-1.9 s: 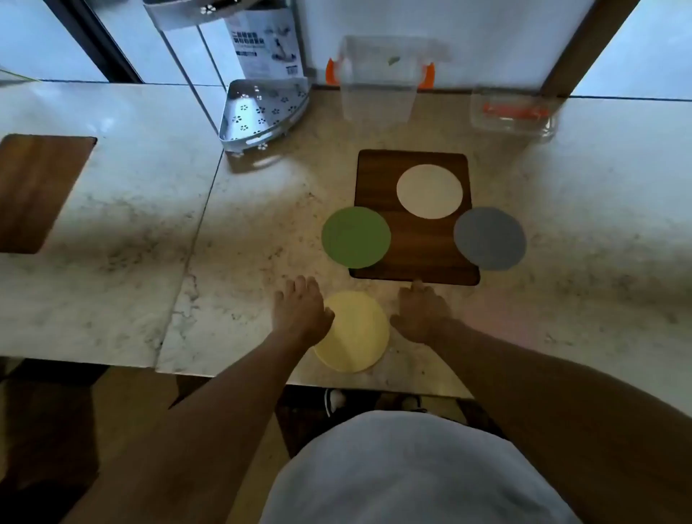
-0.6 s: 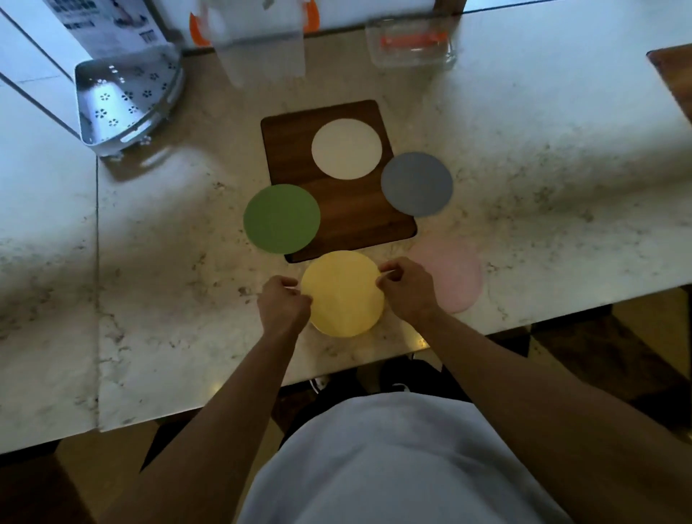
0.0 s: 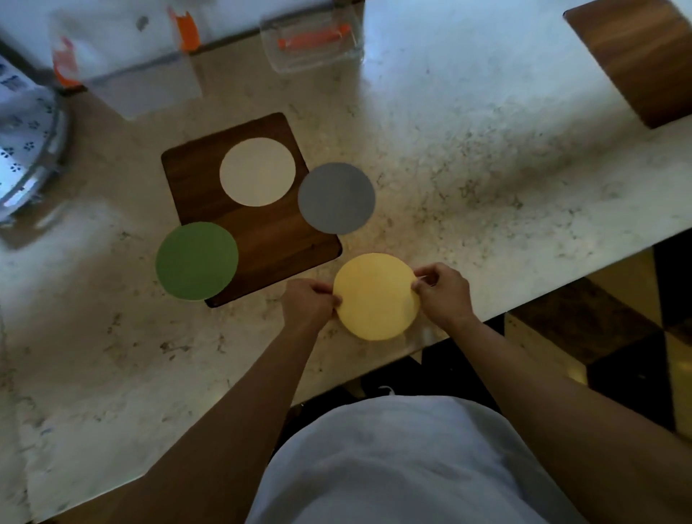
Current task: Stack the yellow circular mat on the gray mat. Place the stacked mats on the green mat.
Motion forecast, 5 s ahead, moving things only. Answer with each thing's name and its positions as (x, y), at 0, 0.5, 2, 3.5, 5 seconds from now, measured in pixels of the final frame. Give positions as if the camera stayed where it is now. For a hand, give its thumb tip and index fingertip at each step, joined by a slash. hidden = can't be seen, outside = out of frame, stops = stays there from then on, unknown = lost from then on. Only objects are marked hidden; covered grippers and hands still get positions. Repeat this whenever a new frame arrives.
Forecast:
yellow circular mat: (376, 296) (380, 292) (377, 289) (340, 197) (337, 190)
left hand: (340, 302)/(337, 294) (344, 292)/(342, 289) (344, 291)/(341, 293) (308, 211)/(301, 208) (306, 200)/(302, 203)
right hand: (415, 282)/(414, 275) (417, 277)/(417, 271) (410, 279)/(412, 283) (366, 175)/(367, 173) (366, 170)/(366, 171)

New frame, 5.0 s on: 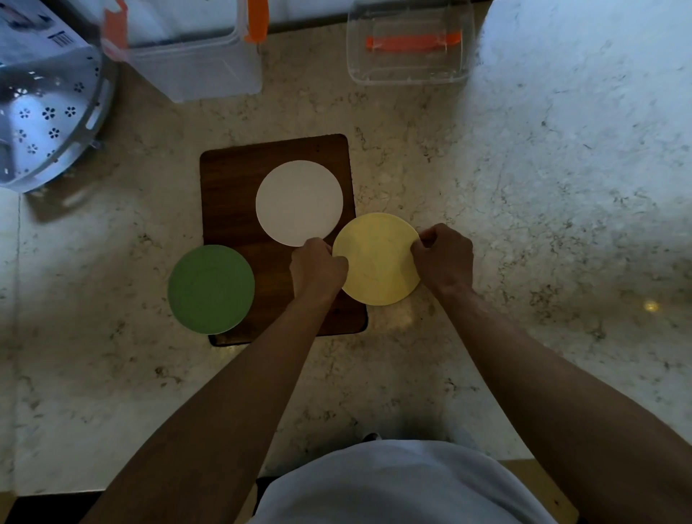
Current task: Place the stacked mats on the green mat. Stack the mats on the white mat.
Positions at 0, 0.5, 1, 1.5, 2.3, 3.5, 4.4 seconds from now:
yellow circular mat: (377, 258) (377, 260) (378, 261) (335, 286) (194, 295) (202, 293) (247, 241)
left hand: (338, 261)/(333, 261) (340, 256)/(332, 257) (342, 263)/(331, 255) (291, 287)/(293, 289) (148, 304)/(147, 300) (163, 300)/(152, 306) (205, 238)/(202, 231)
right hand: (419, 241)/(420, 240) (419, 239)/(426, 246) (419, 244)/(415, 254) (377, 264)/(377, 262) (237, 271)/(244, 267) (238, 274)/(245, 288) (286, 218)/(297, 216)

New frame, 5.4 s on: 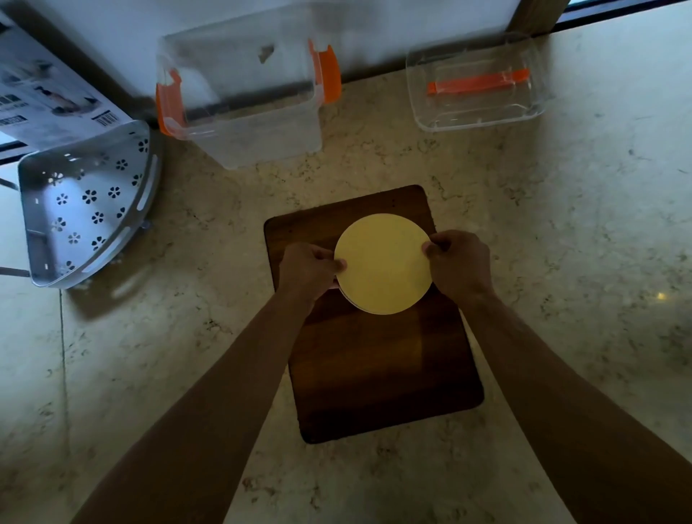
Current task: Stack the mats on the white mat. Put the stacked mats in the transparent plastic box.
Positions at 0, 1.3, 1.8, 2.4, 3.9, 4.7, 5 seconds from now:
yellow circular mat: (384, 264) (381, 265) (382, 264) (382, 269) (222, 47) (237, 59) (240, 61)
left hand: (343, 265)/(334, 261) (339, 266)/(332, 274) (349, 262)/(335, 267) (349, 259)/(341, 256) (150, 69)/(136, 42) (186, 62)/(184, 50) (182, 67)/(189, 55)
right hand: (430, 241)/(430, 237) (426, 243)/(425, 244) (426, 247)/(426, 257) (420, 249)/(425, 248) (287, 20)/(285, 6) (280, 39)/(278, 32) (280, 44)/(279, 41)

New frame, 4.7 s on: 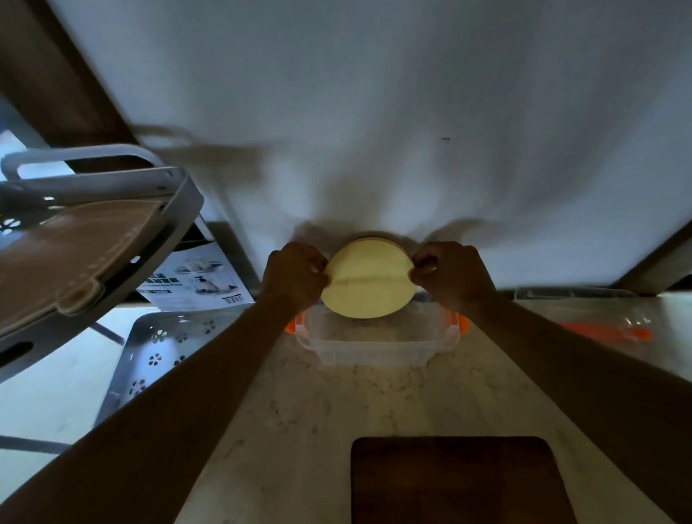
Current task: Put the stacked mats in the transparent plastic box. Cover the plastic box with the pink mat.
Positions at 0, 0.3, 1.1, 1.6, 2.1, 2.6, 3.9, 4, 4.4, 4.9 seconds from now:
pink lettered mat with hanging tab: (67, 259) (67, 259) (67, 259) (67, 259) (67, 259) (67, 259) (77, 245) (75, 243) (90, 180) (150, 341)
left hand: (326, 278)/(327, 268) (320, 279)/(328, 270) (327, 266)/(329, 260) (333, 261)/(326, 250) (332, 311)/(312, 284) (198, 467)/(164, 348) outside/(24, 309) outside/(7, 305) outside unknown
right hand: (414, 274)/(412, 268) (412, 277)/(410, 273) (411, 267)/(413, 265) (408, 261)/(414, 251) (393, 308)/(410, 262) (360, 440)/(364, 333) (22, 282)/(45, 326) (16, 278)/(30, 315) outside unknown

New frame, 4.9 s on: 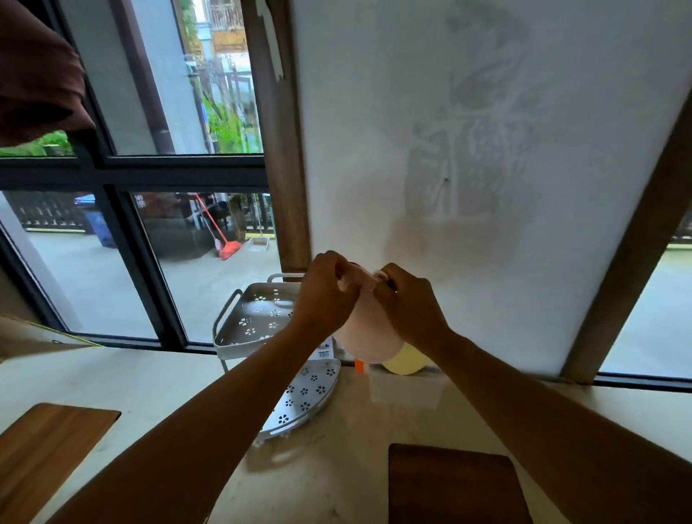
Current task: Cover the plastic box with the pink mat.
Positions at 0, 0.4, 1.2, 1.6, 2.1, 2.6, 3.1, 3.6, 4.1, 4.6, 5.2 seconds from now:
pink lettered mat with hanging tab: (368, 319) (409, 340) (420, 353) (413, 336) (415, 341) (403, 351) (405, 351) (407, 353) (406, 355) (406, 350) (405, 358)
left hand: (359, 278)/(352, 269) (388, 322)/(384, 312) (397, 337)/(393, 339) (383, 322)/(384, 326) (388, 328)/(387, 325) (380, 336)/(381, 335) (382, 335)/(383, 333) (388, 340)/(386, 336) stops
right hand: (378, 277)/(378, 288) (439, 297)/(423, 300) (468, 343)/(470, 345) (451, 325)/(452, 323) (443, 326)/(445, 325) (431, 341)/(433, 342) (433, 342)/(434, 342) (430, 344)/(432, 337) (425, 344)/(427, 338) stops

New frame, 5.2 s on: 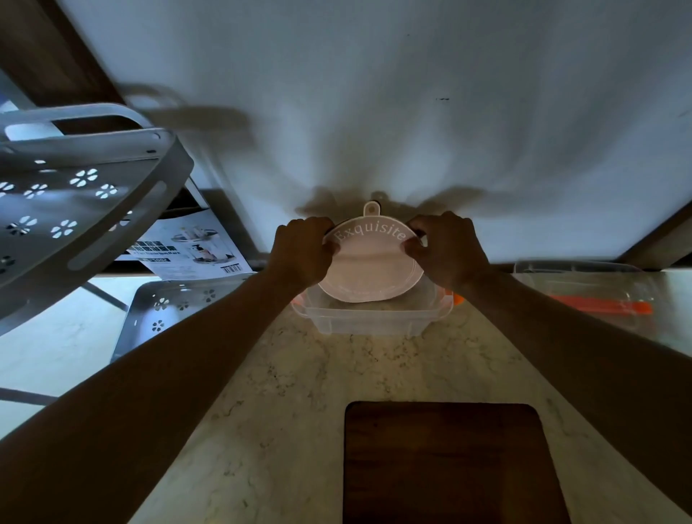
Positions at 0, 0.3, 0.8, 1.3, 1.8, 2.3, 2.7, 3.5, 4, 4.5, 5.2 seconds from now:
pink lettered mat with hanging tab: (370, 259) (370, 250) (370, 250) (371, 257) (369, 250) (372, 242) (371, 253) stops
left hand: (336, 240)/(332, 238) (335, 234)/(334, 230) (333, 233)/(332, 226) (335, 236)/(335, 228) (332, 226)/(331, 221) (338, 225)/(337, 220) (336, 236)/(332, 236) (335, 234)/(334, 229) (339, 237)/(333, 228) (346, 228)/(338, 226) (349, 227)/(332, 207)
right hand: (404, 238)/(404, 232) (406, 233)/(406, 227) (406, 233)/(406, 226) (405, 237)/(404, 230) (405, 229)/(404, 220) (412, 225)/(411, 214) (407, 235)/(408, 226) (403, 232)/(404, 229) (407, 235)/(408, 226) (402, 234)/(404, 225) (393, 253)/(412, 212)

